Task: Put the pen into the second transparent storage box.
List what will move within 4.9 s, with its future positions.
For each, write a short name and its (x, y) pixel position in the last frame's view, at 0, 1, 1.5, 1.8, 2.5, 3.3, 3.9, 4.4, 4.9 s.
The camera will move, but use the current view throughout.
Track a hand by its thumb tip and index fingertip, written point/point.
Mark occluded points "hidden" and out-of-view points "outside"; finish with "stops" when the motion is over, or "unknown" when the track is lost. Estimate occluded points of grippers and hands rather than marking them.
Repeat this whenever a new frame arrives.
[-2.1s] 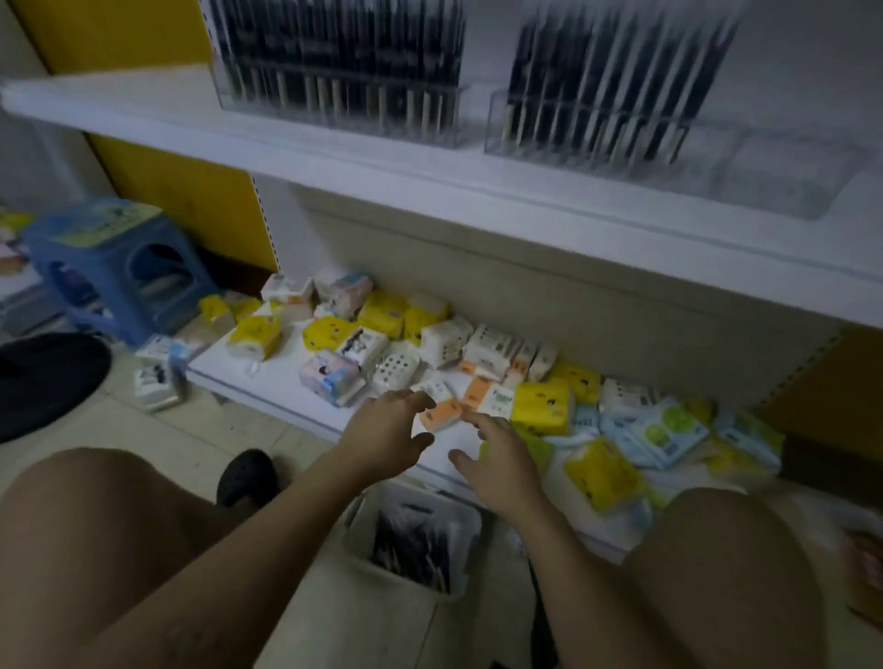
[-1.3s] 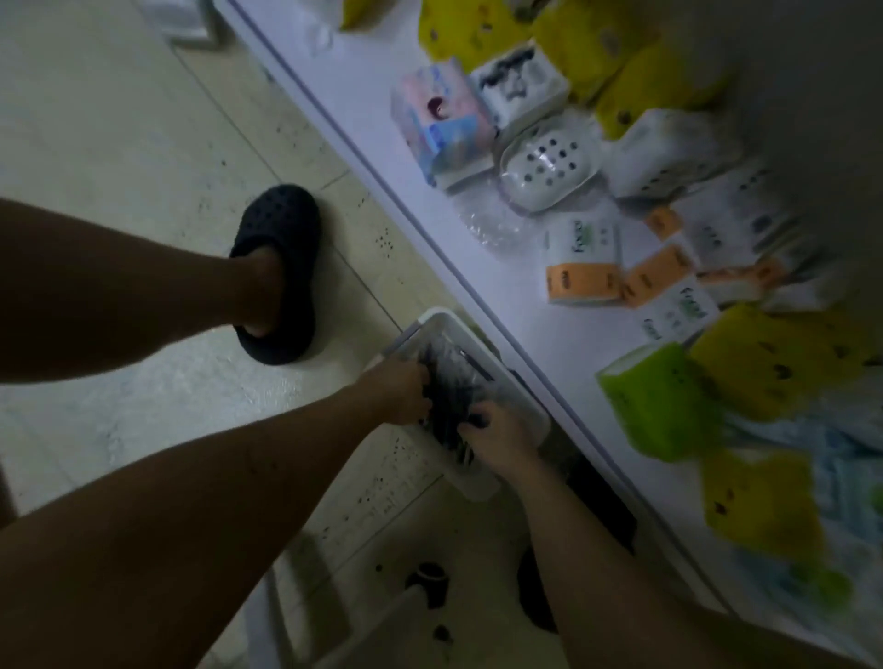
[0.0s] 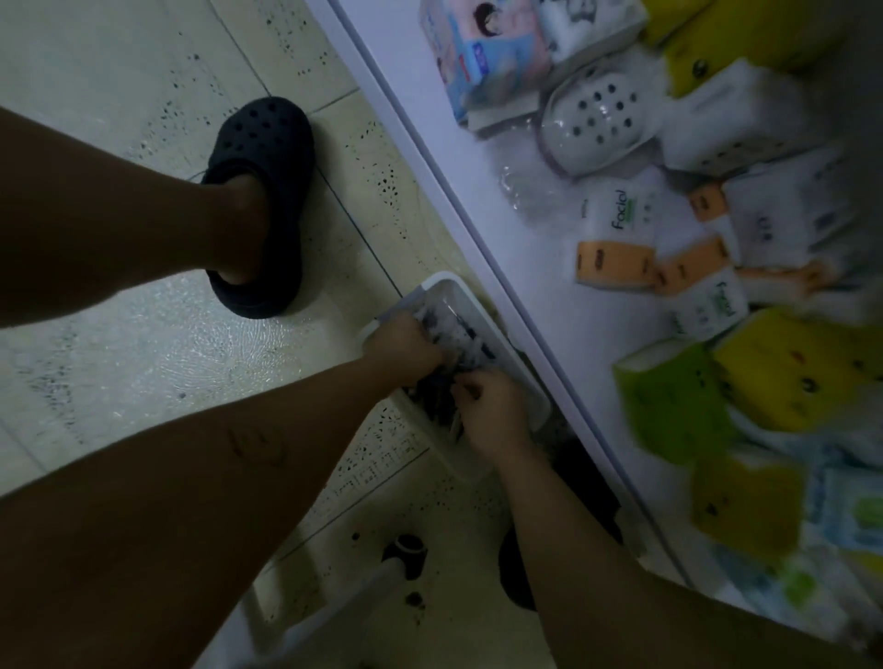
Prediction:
black pen with clear cap: (430, 375) outside hidden hidden hidden hidden hidden hidden hidden
black pen with clear cap: (459, 400) outside hidden hidden hidden hidden hidden hidden hidden

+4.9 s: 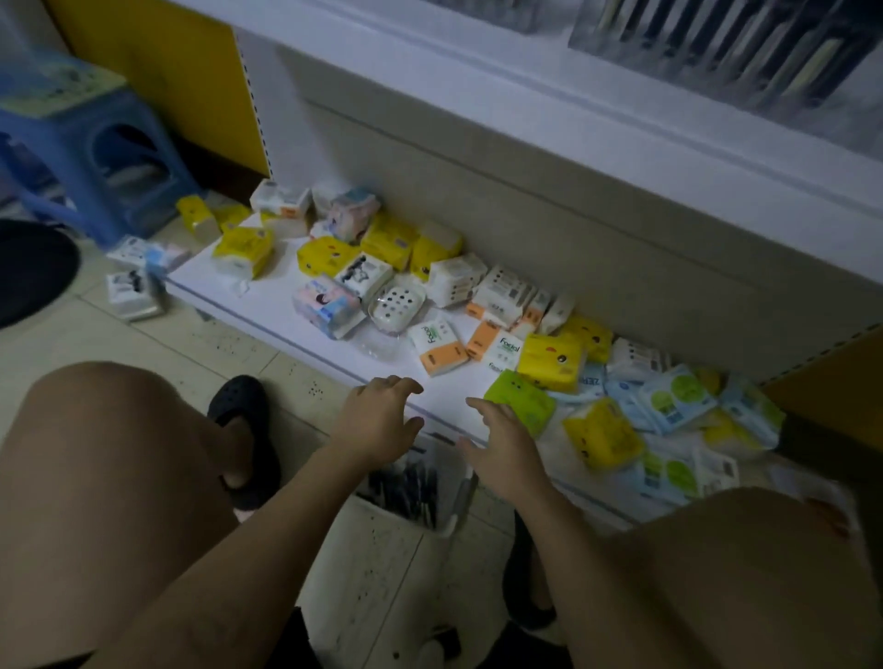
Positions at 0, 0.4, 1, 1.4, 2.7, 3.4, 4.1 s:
black pen with clear cap: hidden hidden hidden hidden (423, 358) (811, 163) outside
black pen with clear cap: hidden hidden hidden hidden (453, 366) (858, 175) outside
left hand: (426, 414)/(422, 380) (387, 454)/(385, 443) (381, 476)/(376, 482) (394, 463)/(390, 462) (434, 314)/(444, 297) outside outside
right hand: (457, 432)/(466, 394) (422, 468)/(426, 450) (401, 490)/(399, 490) (396, 485)/(387, 491) (445, 344)/(453, 293) outside outside

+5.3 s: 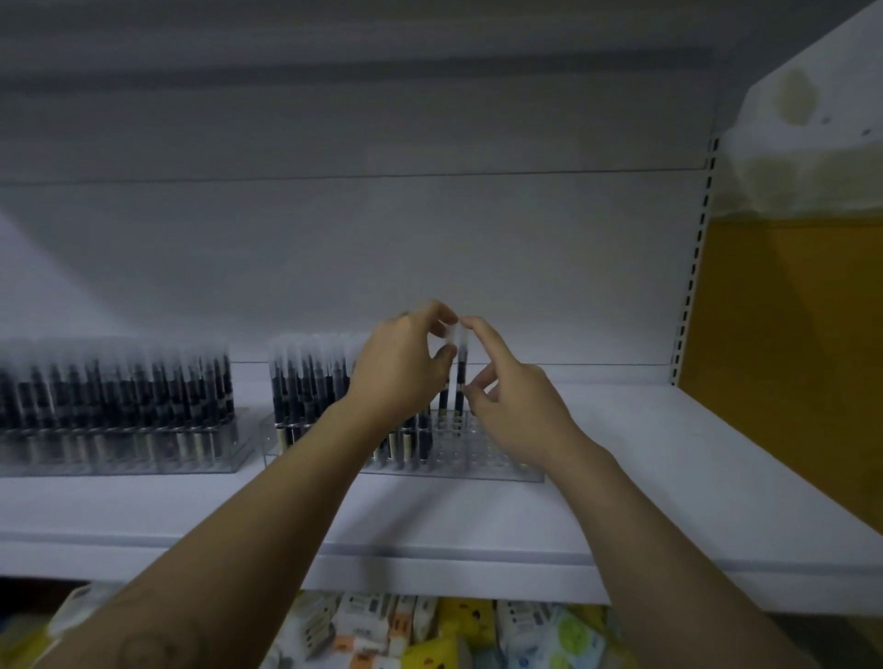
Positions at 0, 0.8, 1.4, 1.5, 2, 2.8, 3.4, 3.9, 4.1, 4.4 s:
left hand: (454, 336)/(453, 311) (437, 336)/(436, 307) (346, 410)/(355, 365) (353, 407)/(363, 360) (370, 395)/(379, 353) (248, 575)/(265, 520) outside outside outside outside
right hand: (467, 381)/(464, 309) (461, 380)/(456, 302) (454, 359)/(475, 300) (451, 353)/(474, 312) (444, 351)/(449, 324) (281, 582)/(281, 511) outside outside outside outside

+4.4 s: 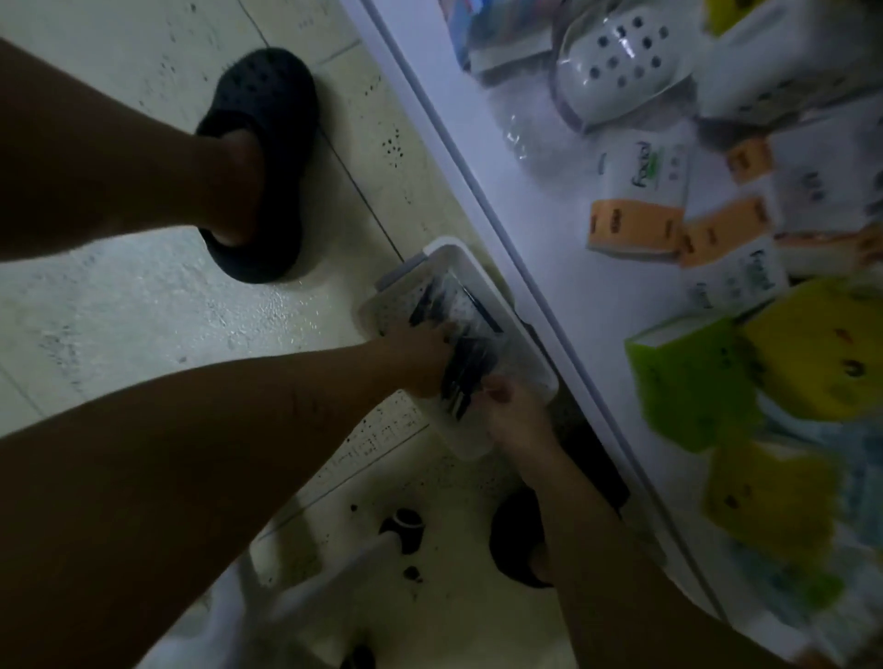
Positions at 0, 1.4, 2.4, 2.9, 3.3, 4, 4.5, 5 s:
left hand: (437, 378)/(445, 353) (483, 291)/(471, 304) unknown

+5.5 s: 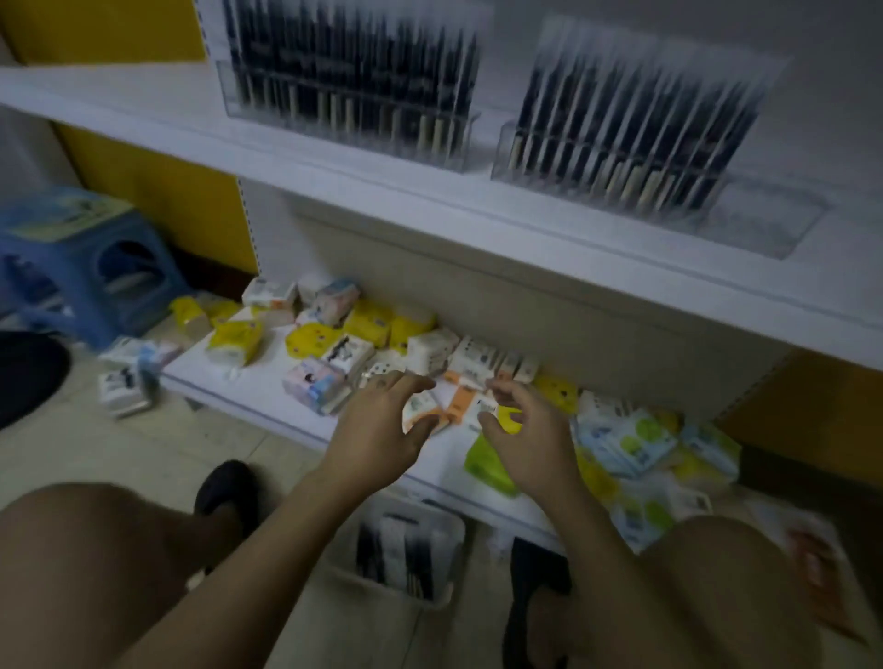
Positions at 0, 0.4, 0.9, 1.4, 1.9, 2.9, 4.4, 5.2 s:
black pen with clear cap: hidden hidden hidden hidden hidden (372, 543) (676, 251) (779, 87)
black pen with clear cap: hidden hidden hidden hidden hidden (409, 572) (691, 262) (770, 125)
left hand: (438, 413)/(433, 382) (384, 508)/(378, 479) (373, 549)/(370, 553) (381, 534)/(378, 549) (377, 540)/(378, 550) (366, 534)/(370, 518) (707, 194)/(725, 150) (835, 1)/outside
right hand: (480, 410)/(484, 383) (440, 495)/(449, 466) (418, 551)/(422, 537) (406, 545)/(406, 547) (417, 563)/(415, 577) (404, 560)/(407, 560) (705, 219)/(786, 139) (825, 42)/outside

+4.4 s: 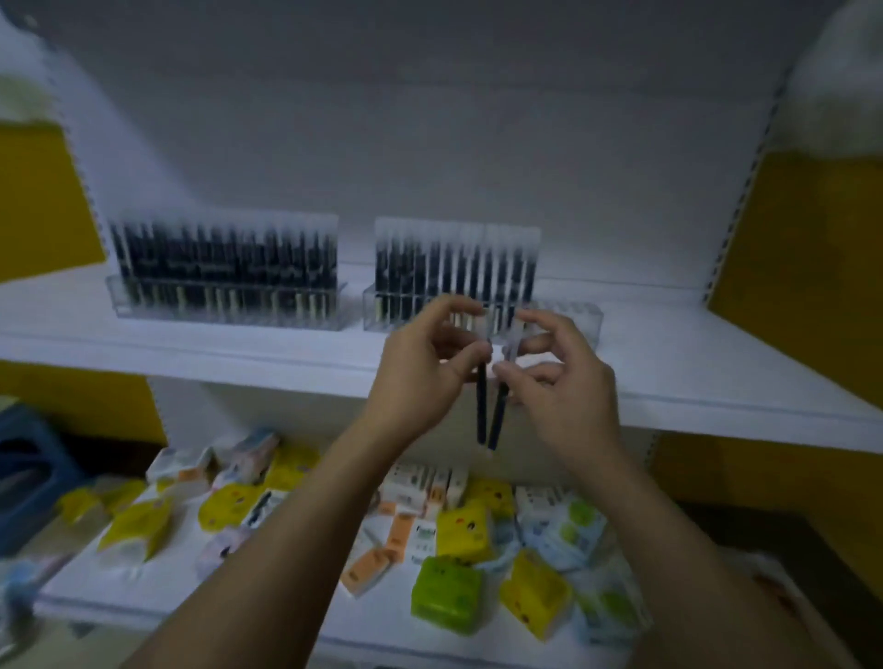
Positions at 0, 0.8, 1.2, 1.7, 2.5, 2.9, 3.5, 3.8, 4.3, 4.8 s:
black pen with clear cap: (481, 385) (524, 259) (517, 285) (521, 281) hidden hidden hidden hidden hidden hidden
black pen with clear cap: (502, 386) (540, 274) (531, 284) (527, 288) (527, 288) hidden hidden hidden hidden hidden
left hand: (489, 342)/(487, 314) (535, 210)/(535, 187) (536, 231)/(525, 225) (495, 267)/(492, 241) (352, 565)/(342, 532) (336, 662)/(322, 630) outside outside outside outside
right hand: (494, 358)/(513, 307) (545, 228)/(566, 197) (537, 267)/(540, 210) (529, 289)/(532, 225) (375, 562)/(377, 521) (360, 647)/(363, 609) outside outside outside outside

